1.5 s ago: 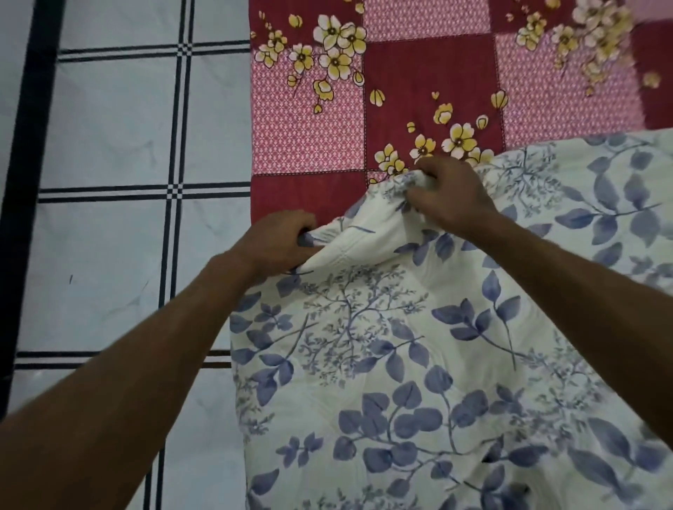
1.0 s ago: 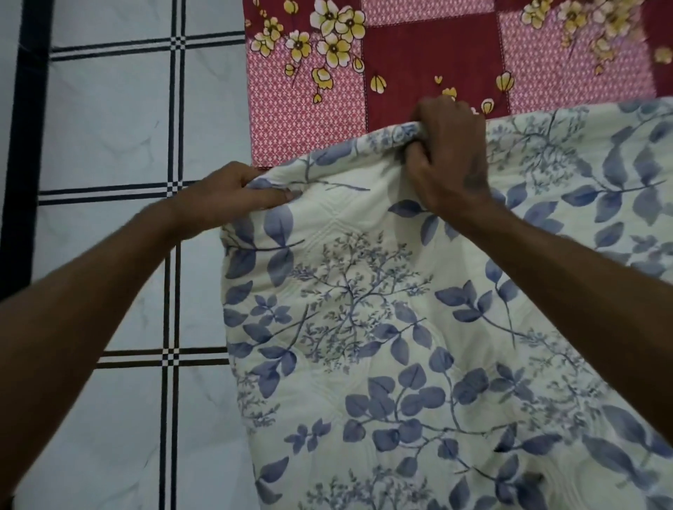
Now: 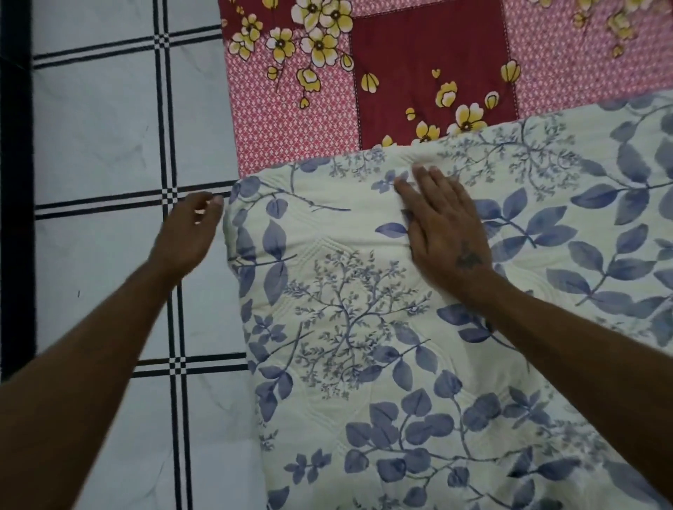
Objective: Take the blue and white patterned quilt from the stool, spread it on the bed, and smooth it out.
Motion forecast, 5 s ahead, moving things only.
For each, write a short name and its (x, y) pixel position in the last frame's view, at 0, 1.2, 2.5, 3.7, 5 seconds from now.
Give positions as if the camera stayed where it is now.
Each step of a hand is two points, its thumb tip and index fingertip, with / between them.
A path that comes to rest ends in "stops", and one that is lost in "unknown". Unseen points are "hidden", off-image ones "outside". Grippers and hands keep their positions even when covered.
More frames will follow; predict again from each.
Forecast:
blue and white leaf-patterned quilt: (473, 336) (458, 340) (458, 340) (636, 344) outside
left hand: (225, 199)/(225, 206) (203, 188)/(180, 168) (299, 424)/(265, 384) outside outside
right hand: (411, 210)/(405, 176) (416, 212)/(409, 174) (476, 419)/(498, 364) outside outside

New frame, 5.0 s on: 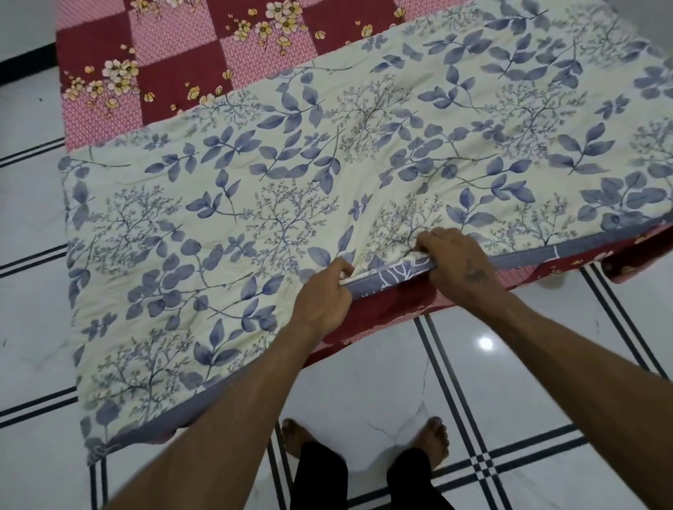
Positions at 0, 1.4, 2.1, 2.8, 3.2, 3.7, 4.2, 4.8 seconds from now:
blue and white leaf-patterned quilt: (336, 200) (346, 198) (330, 200) (395, 177) (388, 176) (391, 173) (376, 178) (344, 225)
left hand: (338, 289)/(352, 271) (362, 325)/(372, 289) (505, 282)/(537, 237) (655, 217)/(670, 177) outside outside outside (620, 165)/(585, 140)
right hand: (437, 268)/(424, 252) (461, 310)/(446, 293) outside outside outside outside outside (643, 145)/(644, 120)

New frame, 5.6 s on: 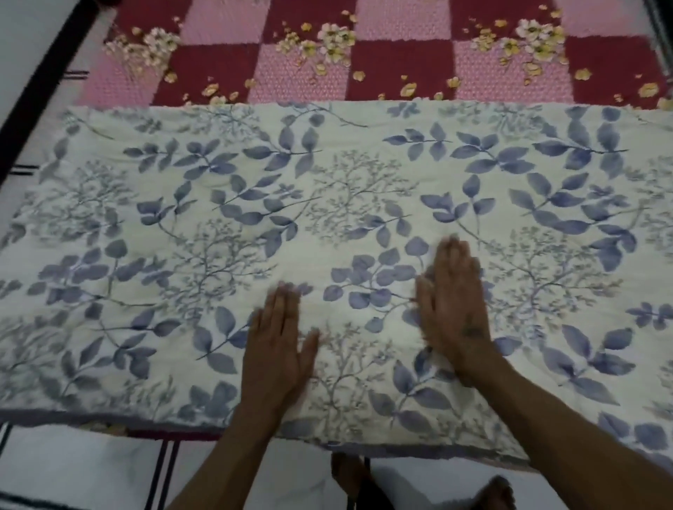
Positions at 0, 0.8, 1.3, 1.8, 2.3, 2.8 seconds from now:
left hand: (317, 326)/(292, 291) (202, 215)/(184, 199) (175, 192)/(165, 174) (107, 192)/(98, 174) (80, 201)/(67, 180) (63, 222)/(54, 202)
right hand: (420, 278)/(443, 247) (287, 181)/(310, 155) (255, 156)/(284, 133) (190, 147)/(219, 124) (129, 186)/(150, 158) (120, 251)/(141, 217)

